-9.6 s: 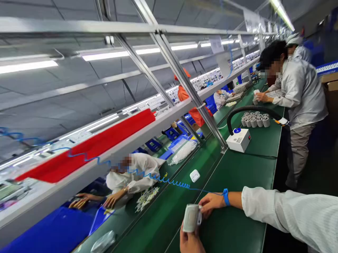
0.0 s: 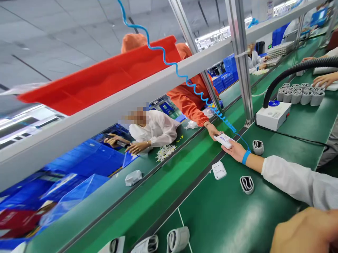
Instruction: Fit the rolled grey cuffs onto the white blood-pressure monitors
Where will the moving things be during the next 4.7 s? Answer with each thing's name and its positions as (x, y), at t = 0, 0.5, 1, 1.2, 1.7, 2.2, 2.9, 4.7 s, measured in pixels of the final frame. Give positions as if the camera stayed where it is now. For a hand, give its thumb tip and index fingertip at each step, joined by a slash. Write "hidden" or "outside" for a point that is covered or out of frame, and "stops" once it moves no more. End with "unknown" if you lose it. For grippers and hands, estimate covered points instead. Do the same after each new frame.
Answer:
white power bank with blue lettering: (224, 141) (222, 144) (221, 145) (221, 145) (220, 146) (221, 148) (220, 148) (218, 148)
right hand: (228, 141)/(226, 140) (224, 148)/(225, 144) (223, 150)/(221, 147) (222, 150)/(220, 147) (221, 151)/(220, 147) (223, 150)/(221, 147) stops

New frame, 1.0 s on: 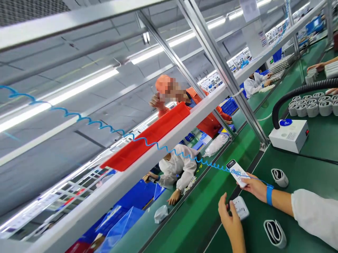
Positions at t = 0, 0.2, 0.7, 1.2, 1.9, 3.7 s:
left hand: (229, 201)/(226, 194) (240, 203)/(236, 193) (240, 203)/(236, 195) (241, 201)/(237, 193) (242, 201)/(239, 194) unknown

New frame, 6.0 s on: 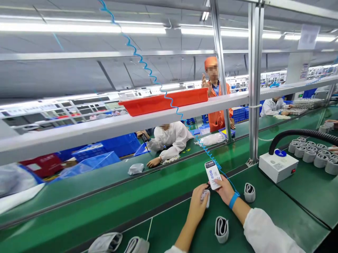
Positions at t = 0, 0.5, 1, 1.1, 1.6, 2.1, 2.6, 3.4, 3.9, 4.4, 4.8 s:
white power bank with blue lettering: (213, 175) (213, 175) (214, 175) (214, 174) (211, 178) (210, 178) (209, 180) (210, 178) (211, 177) (208, 180) (208, 180)
right hand: (214, 180)/(214, 176) (214, 180)/(214, 175) (214, 180)/(215, 175) (214, 180)/(215, 175) (212, 184)/(212, 177) (212, 184)/(212, 177) (210, 186)/(210, 180) (211, 186)/(211, 178) (212, 183)/(213, 174) (211, 184)/(212, 178) (210, 186)/(211, 176)

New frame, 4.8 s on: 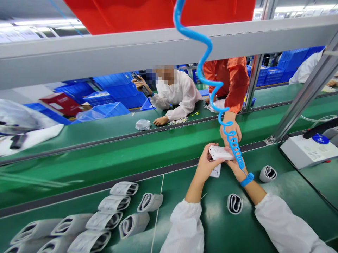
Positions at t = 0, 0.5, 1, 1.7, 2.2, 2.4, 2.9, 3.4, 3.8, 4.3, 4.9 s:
white square blood-pressure monitor: (215, 171) (215, 171) (215, 171) (215, 171) (215, 171) (215, 171) (215, 171) (215, 171) (215, 171) (207, 176) (197, 183)
white power bank with blue lettering: (221, 153) (220, 156) (222, 162) (225, 165) (224, 163) (223, 164) (224, 164) (224, 165) (222, 166) (230, 158) (236, 167)
left hand: (225, 159)/(216, 145) (227, 162)/(220, 144) (224, 155)/(220, 139) (220, 153)/(220, 141) (226, 157)/(220, 141) (226, 154)/(220, 142) (220, 153)/(219, 143) (221, 153)/(220, 144) (219, 156)/(220, 148) (216, 186)/(211, 164) (207, 190)/(201, 163)
right hand: (223, 160)/(224, 149) (228, 158)/(221, 151) (229, 157)/(215, 154) (236, 154)/(215, 164) (227, 158)/(224, 143) (221, 163)/(222, 145) (220, 165)/(220, 148) (220, 164)/(223, 151) (219, 167)/(221, 151) (231, 165)/(228, 150) (239, 199)/(239, 178)

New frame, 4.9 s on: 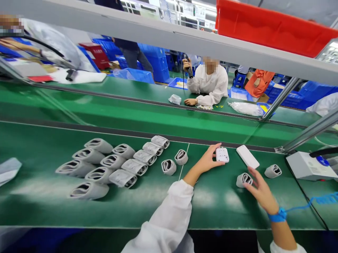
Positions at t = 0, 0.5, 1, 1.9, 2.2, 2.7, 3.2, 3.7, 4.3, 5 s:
rolled grey cuff: (244, 181) (234, 165) (226, 155) (226, 156) (226, 155) (224, 154) (223, 154) (223, 152) (222, 156) (221, 155)
white square blood-pressure monitor: (222, 155) (214, 149) (211, 147) (218, 152) (220, 152) (221, 152) (222, 152) (223, 149) (229, 149) (228, 146)
left hand: (224, 164)/(223, 145) (209, 143)/(215, 139) (208, 143)/(211, 142) (220, 152)/(219, 149) (221, 152)/(220, 152) (211, 147)/(218, 146) (212, 151)/(217, 144) (214, 150)/(213, 143) (217, 152)/(214, 151) (216, 158)/(213, 152)
right hand: (246, 179)/(248, 167) (240, 155)/(234, 154) (227, 151)/(222, 150) (227, 150)/(220, 151) (227, 151)/(219, 152) (224, 155)/(221, 148) (221, 156)/(222, 148) (218, 157)/(221, 147) (219, 161)/(215, 149) (219, 161)/(217, 148)

